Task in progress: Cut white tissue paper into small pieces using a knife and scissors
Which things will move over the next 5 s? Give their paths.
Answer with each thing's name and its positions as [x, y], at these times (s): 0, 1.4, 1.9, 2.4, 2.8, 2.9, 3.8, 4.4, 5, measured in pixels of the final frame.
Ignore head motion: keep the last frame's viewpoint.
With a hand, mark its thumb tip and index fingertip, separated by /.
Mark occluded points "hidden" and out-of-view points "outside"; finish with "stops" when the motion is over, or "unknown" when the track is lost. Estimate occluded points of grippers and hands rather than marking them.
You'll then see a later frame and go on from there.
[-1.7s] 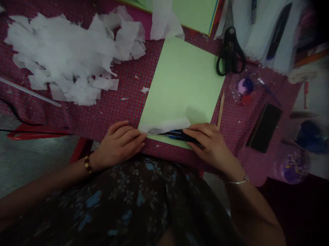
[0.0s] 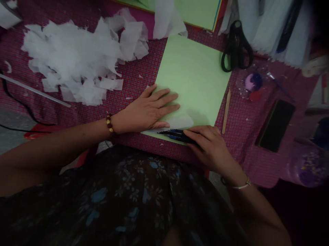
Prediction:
blue and black utility knife: [182, 137] [214, 143] [230, 142] [225, 126] [231, 118] hidden hidden [233, 133] [233, 133]
black-handled scissors: [236, 37] [236, 37] [236, 37] [236, 37] [236, 37] [236, 37] [222, 72] [211, 102] [172, 132]
white tissue paper strip: [174, 123] [176, 124] [178, 127] outside hidden hidden hidden [136, 15] [105, 108]
left hand: [168, 124]/[178, 107] [159, 114]/[159, 112] [165, 131]/[161, 134] outside/[83, 8] [153, 96]/[165, 96] [169, 113]/[175, 118] [167, 106]/[160, 108] [130, 4]/[118, 13] [95, 118]/[92, 120]
right hand: [189, 142]/[181, 131] [220, 155]/[226, 144] [231, 157]/[243, 148] [239, 142]/[247, 133] [262, 126]/[269, 110] [263, 88]/[268, 68] [223, 89]/[213, 71] [220, 120]/[196, 98] [191, 157]/[163, 130]

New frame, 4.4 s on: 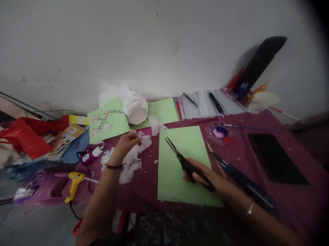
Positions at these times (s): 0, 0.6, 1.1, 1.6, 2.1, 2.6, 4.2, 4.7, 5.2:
blue and black utility knife: [242, 180] [242, 180] [242, 180] [242, 180] [242, 180] [242, 180] [226, 166] [173, 191] [157, 192]
black-handled scissors: [185, 164] [170, 191] [161, 188] [153, 189] [152, 188] [150, 190] [179, 139] stops
white tissue paper strip: [144, 141] [135, 185] [138, 184] [131, 183] [130, 183] [130, 181] [133, 178] [132, 184] [132, 189]
left hand: [142, 139]/[138, 141] [131, 192]/[129, 194] [131, 186]/[137, 180] [132, 191]/[140, 184] [133, 184]/[133, 190] [131, 185]/[130, 191] [135, 178]/[134, 180] [135, 188]/[135, 191] [135, 191]/[134, 198]
right hand: [190, 175]/[179, 163] [173, 204]/[167, 191] [164, 201]/[161, 189] [159, 211]/[149, 181] [162, 211]/[149, 183] [156, 215]/[148, 186] [232, 173]/[228, 163] [171, 197]/[163, 187] [151, 200]/[144, 190]

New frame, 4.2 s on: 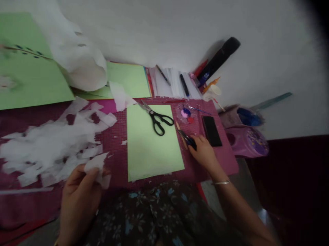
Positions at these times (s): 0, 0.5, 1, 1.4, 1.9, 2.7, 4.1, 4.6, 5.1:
blue and black utility knife: [189, 140] [149, 169] [128, 174] [128, 174] [129, 178] [130, 183] [141, 172] [138, 169] [139, 168]
white tissue paper strip: [98, 167] [99, 173] [101, 179] [105, 176] [110, 177] [108, 188] [86, 177] [70, 165] [61, 171]
left hand: [101, 166]/[98, 168] [100, 178]/[101, 181] [101, 181]/[100, 189] [103, 180]/[100, 190] [110, 182]/[107, 190] [111, 186]/[111, 186] [95, 172]/[90, 178] [72, 164]/[57, 138] [56, 167]/[26, 123]
right hand: [193, 145]/[191, 138] [150, 175]/[140, 167] [127, 184]/[115, 177] [127, 184]/[115, 176] [129, 186]/[116, 179] [130, 189]/[120, 186] [135, 170]/[129, 171] [128, 166]/[123, 164] [131, 165]/[125, 163]

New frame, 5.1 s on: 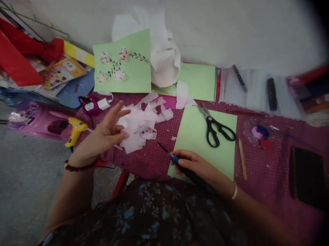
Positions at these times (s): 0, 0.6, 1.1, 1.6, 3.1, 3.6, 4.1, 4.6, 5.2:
blue and black utility knife: [185, 169] [178, 172] [176, 170] [181, 169] hidden [255, 168] stops
black-handled scissors: [211, 123] [211, 123] [211, 123] [211, 123] [211, 123] [210, 138] [170, 163] [168, 159] [166, 151]
white tissue paper strip: [132, 142] [146, 163] [148, 159] [151, 155] hidden [145, 148] [148, 146] [145, 148] [141, 139]
left hand: [130, 138]/[125, 103] [147, 162]/[148, 128] [148, 161]/[147, 162] [149, 160]/[148, 161] unknown
right hand: [176, 163]/[169, 157] [166, 172]/[157, 160] [163, 166]/[153, 151] [171, 157]/[161, 151] [233, 149]/[234, 136] [210, 151]/[209, 136] [180, 186]/[167, 159] [171, 172]/[161, 156] [174, 167]/[163, 148]

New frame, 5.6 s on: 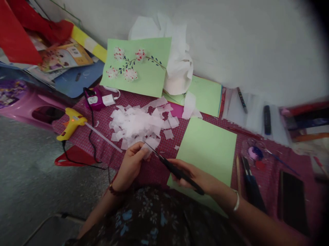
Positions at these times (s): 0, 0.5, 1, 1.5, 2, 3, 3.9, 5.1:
black-handled scissors: [172, 168] [168, 162] [169, 162] [166, 163] [172, 163] [186, 162] [176, 174] [171, 166]
white tissue paper strip: [149, 146] [147, 146] [141, 140] [144, 144] hidden hidden hidden hidden
white tissue paper strip: hidden hidden hidden hidden hidden [148, 118] [141, 149] [143, 158]
left hand: [149, 148]/[147, 154] [148, 148]/[147, 151] [142, 141]/[140, 145] [147, 146]/[143, 152] [136, 132]/[135, 140] [146, 116]/[143, 110] [141, 151]/[140, 132] [142, 165]/[147, 153]
right hand: [178, 185]/[164, 163] [172, 175]/[163, 161] [175, 178]/[164, 162] [167, 178]/[159, 159] [186, 176]/[172, 175] [192, 177]/[180, 177] [188, 191]/[171, 180] [171, 181]/[164, 169]

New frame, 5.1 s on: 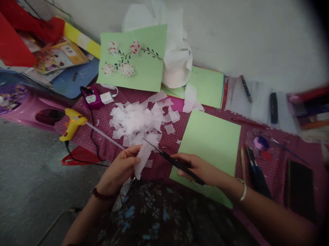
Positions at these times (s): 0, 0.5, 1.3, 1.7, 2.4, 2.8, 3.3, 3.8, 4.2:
black-handled scissors: [172, 161] [185, 168] [175, 164] [174, 158] [175, 162] [173, 157] [185, 163] [174, 160] [181, 165]
white tissue paper strip: [144, 154] [144, 148] [146, 150] [145, 150] [146, 149] [145, 149] [140, 141] [147, 143] [140, 139]
left hand: [144, 161]/[149, 149] [145, 154]/[144, 148] [148, 150]/[147, 151] [148, 150]/[146, 151] [150, 149]/[148, 149] [150, 149]/[148, 150] [142, 146]/[140, 148] [149, 148]/[146, 152] [140, 134]/[138, 142]
right hand: [174, 175]/[166, 163] [186, 184]/[173, 161] [178, 181]/[166, 159] [175, 171]/[167, 159] [179, 180]/[167, 157] [175, 171]/[167, 158] [184, 177]/[173, 155] [175, 175]/[166, 159] [182, 181]/[169, 161]

